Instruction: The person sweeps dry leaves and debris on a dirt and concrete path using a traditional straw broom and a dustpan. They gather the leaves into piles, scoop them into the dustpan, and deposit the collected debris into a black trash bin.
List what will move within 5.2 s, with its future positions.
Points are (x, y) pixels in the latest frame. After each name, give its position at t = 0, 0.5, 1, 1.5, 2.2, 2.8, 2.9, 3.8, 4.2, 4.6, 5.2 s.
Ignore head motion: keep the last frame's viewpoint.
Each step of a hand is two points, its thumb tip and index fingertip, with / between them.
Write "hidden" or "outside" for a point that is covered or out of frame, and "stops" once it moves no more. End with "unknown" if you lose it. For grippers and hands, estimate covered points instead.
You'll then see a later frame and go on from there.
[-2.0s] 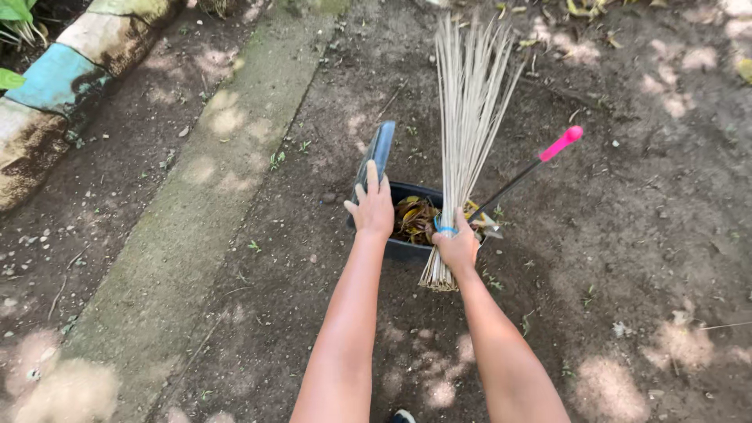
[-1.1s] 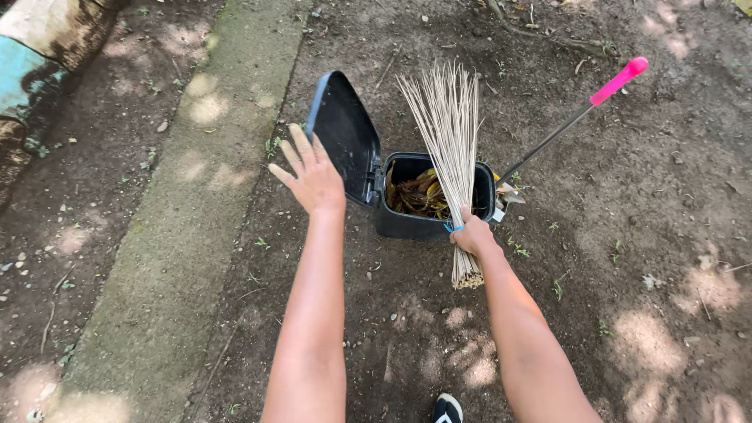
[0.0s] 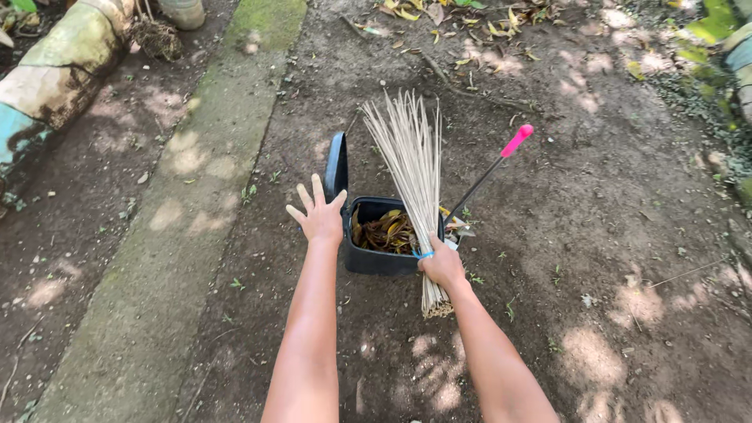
straw broom: (417, 197) (422, 199) (418, 237) (415, 231) (417, 228) (438, 184) (466, 168) (605, 133) (583, 107) (541, 105) (527, 84)
metal dustpan with pink-tipped handle: (454, 230) (454, 230) (454, 230) (454, 230) (454, 230) (454, 230) (454, 230) (454, 230) (454, 230) (458, 218) (466, 198)
black trash bin lid: (337, 170) (340, 168) (311, 186) (296, 186) (326, 180) (335, 156) (334, 167) (337, 183) stops
small bunch of dry leaves: (451, 221) (451, 221) (451, 221) (451, 221) (451, 221) (451, 221) (451, 221) (451, 221) (451, 221) (455, 214) (466, 196)
left hand: (329, 218)/(344, 196) (345, 210)/(351, 186) (294, 210)/(285, 186) (267, 217)/(257, 187) (316, 215)/(314, 188) (347, 198)/(347, 167) (364, 202)/(364, 162) (507, 186)/(478, 154) (504, 158)/(469, 142) (487, 148)/(468, 138) (483, 143)/(474, 148)
right hand: (422, 264)/(433, 232) (431, 266)/(441, 233) (421, 304)/(426, 271) (413, 296)/(424, 263) (416, 281)/(432, 248) (441, 253)/(459, 215) (467, 240)/(482, 200) (604, 195)/(591, 179) (602, 150)/(585, 146) (561, 136)/(549, 135) (557, 102)/(546, 106)

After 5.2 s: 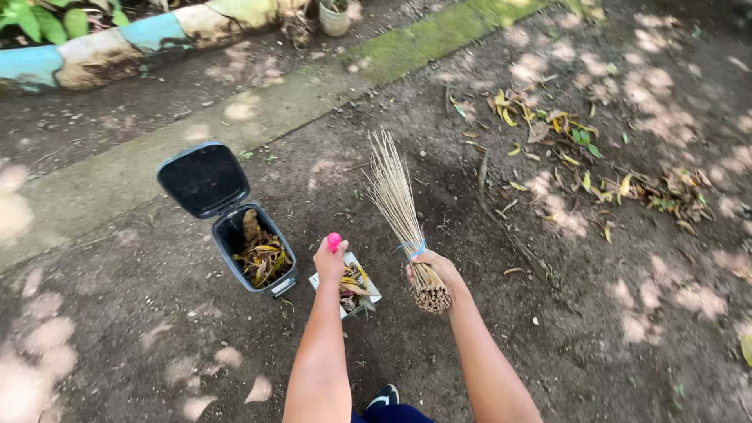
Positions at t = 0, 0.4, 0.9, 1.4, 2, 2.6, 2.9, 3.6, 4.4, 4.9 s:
straw broom: (403, 221) (390, 218) (351, 224) (325, 231) (335, 237) (327, 227) (328, 230) (332, 233) (338, 243) (346, 239)
metal dustpan with pink-tipped handle: (353, 287) (356, 283) (299, 269) (211, 251) (201, 237) (203, 226) (206, 232) (197, 226) (213, 237) (223, 231)
small bunch of dry leaves: (354, 284) (358, 277) (303, 258) (216, 241) (228, 237) (244, 247) (249, 252) (265, 258) stops
left hand: (346, 241)/(337, 239) (318, 224)/(311, 233) (221, 168)/(225, 171) (270, 204)/(269, 200) (329, 215)/(335, 203) (363, 220)/(370, 210) (367, 221)/(376, 213) (386, 214)/(394, 205) (370, 223)/(379, 210) (361, 270)/(370, 254)
right hand: (415, 258)/(412, 255) (402, 260)/(396, 253) (365, 263)/(363, 260) (342, 247)/(339, 250) (352, 252)/(349, 255) (363, 253)/(360, 256) (363, 257)/(361, 257) (365, 256)/(367, 259) (369, 264)/(369, 273) (383, 263)/(380, 270)

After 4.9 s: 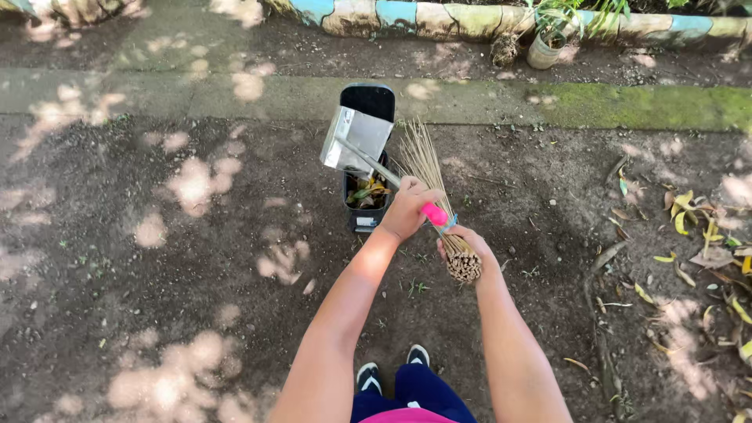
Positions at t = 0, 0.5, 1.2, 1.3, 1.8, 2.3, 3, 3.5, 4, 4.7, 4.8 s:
straw broom: (432, 194) (455, 205) (477, 202) (481, 203) (502, 220) (596, 307) outside outside outside outside outside
metal dustpan with pink-tipped handle: (356, 141) (370, 144) (393, 165) (404, 162) (425, 189) (544, 294) outside outside outside outside outside
left hand: (427, 208)/(440, 196) (434, 220)/(447, 211) (457, 220)/(467, 209) (455, 213)/(464, 203) (480, 150)/(475, 145) (563, 232)/(554, 232) outside outside outside outside outside
right hand: (448, 230)/(443, 236) (473, 228)/(465, 230) (496, 214)/(483, 214) (496, 218)/(482, 217) (518, 236)/(504, 240) (595, 323)/(581, 320) outside outside outside outside outside

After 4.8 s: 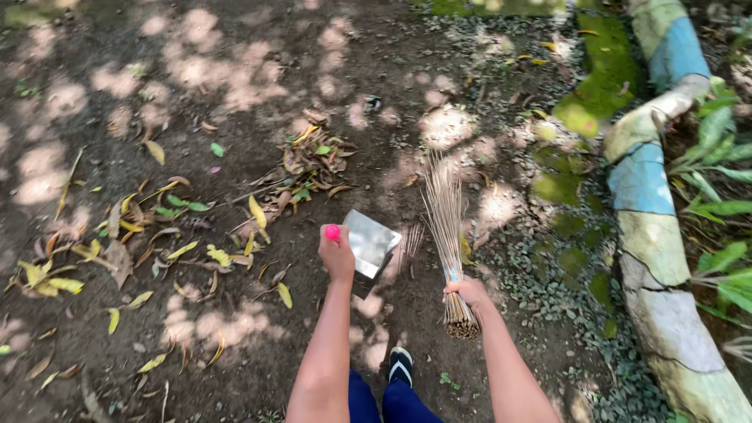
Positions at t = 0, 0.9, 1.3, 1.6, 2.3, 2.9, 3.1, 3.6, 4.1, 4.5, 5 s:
straw broom: (448, 244) (345, 118) (338, 171) (318, 217) (348, 166) (299, 228) (327, 200) (266, 288) (254, 191) (263, 237) (201, 179)
metal dustpan with pink-tipped handle: (368, 243) (279, 205) (280, 202) (271, 229) (255, 253) (256, 258) (236, 267) (221, 289) (198, 301) (197, 294) (209, 294)
pile of dry brown leaves: (313, 161) (313, 161) (301, 168) (289, 180) (241, 212) (232, 215) (229, 230) (199, 253) (176, 263) (178, 259) (173, 270)
left hand: (343, 227)/(340, 230) (265, 189)/(258, 192) (263, 183)/(255, 185) (258, 195)/(250, 197) (245, 233)/(238, 236) (234, 238)/(225, 233) (226, 245)/(215, 243) (197, 263)/(192, 261) (177, 280)/(165, 286) (177, 275)/(167, 281) (178, 287)/(170, 294)
right hand: (445, 288)/(445, 282) (357, 148)/(355, 135) (363, 197)/(351, 189) (355, 233)/(335, 227) (357, 195)/(353, 184) (361, 248)/(338, 226) (361, 232)/(348, 213) (306, 306)/(291, 297) (294, 205)/(286, 199) (304, 236)/(281, 233) (238, 180)/(225, 176)

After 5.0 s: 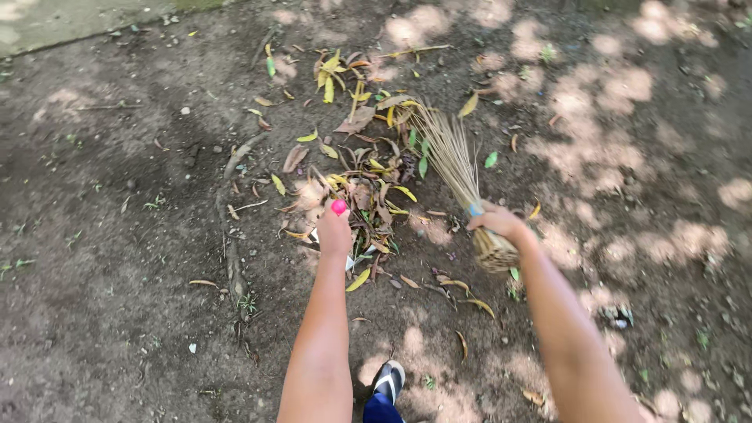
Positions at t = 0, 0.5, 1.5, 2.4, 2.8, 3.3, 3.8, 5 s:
straw broom: (463, 188) (441, 240) (422, 249) (428, 270) (344, 351) (358, 318) (293, 302) outside
metal dustpan with pink-tipped handle: (347, 241) (341, 233) (330, 252) (280, 284) (274, 287) (266, 310) (207, 318) outside
pile of dry brown leaves: (362, 200) (354, 206) (341, 225) (305, 255) (299, 269) (284, 273) (217, 266) outside
left hand: (347, 211)/(338, 205) (353, 217)/(342, 207) (328, 246)/(324, 237) (300, 271)/(298, 258) (297, 274)/(296, 258) (262, 276)/(263, 271) (162, 284)/(162, 284) outside
right hand: (475, 227)/(474, 206) (488, 281)/(463, 256) (439, 268)/(439, 254) (451, 293)/(462, 297) (364, 373)/(369, 356) (384, 332)/(391, 325) (319, 310)/(330, 298) outside

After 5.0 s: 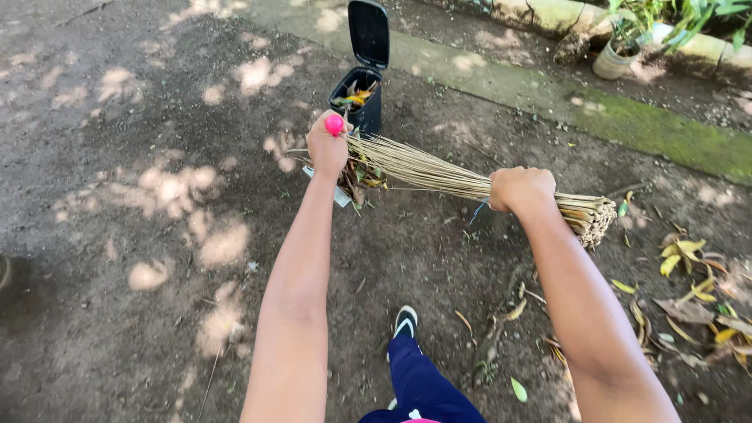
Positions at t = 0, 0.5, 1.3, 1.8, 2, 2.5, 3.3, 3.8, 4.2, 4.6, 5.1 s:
straw broom: (472, 184) (446, 110) (394, 84) (415, 79) (423, 74) (421, 77) (429, 69) (438, 65) (445, 67) (451, 64) (456, 60)
metal dustpan with pink-tipped handle: (336, 183) (327, 105) (314, 27) (324, 36) (328, 40) (335, 41) (337, 50) (333, 33) (333, 30) stops
pile of dry brown leaves: (355, 170) (345, 107) (339, 41) (346, 46) (349, 45) (354, 49) (355, 53) (353, 47) (354, 56) (356, 57) (360, 62)
left hand: (339, 128)/(342, 127) (333, 45)/(335, 40) (349, 40)/(356, 35) (369, 55)/(363, 58) (355, 56)/(356, 55) (350, 68)/(359, 63) (349, 71)/(347, 71) (357, 72)/(354, 75) (364, 74)/(362, 77) (375, 73)/(373, 77) (375, 77)/(372, 79)
right hand: (504, 198)/(503, 189) (472, 116)/(471, 114) (406, 91)/(411, 93) (430, 89)/(435, 90) (438, 82)/(440, 83) (436, 85)/(438, 87) (441, 77)/(444, 78) (449, 72)/(453, 73) (458, 73)/(461, 74) (464, 72)/(466, 73) (469, 66)/(470, 65)

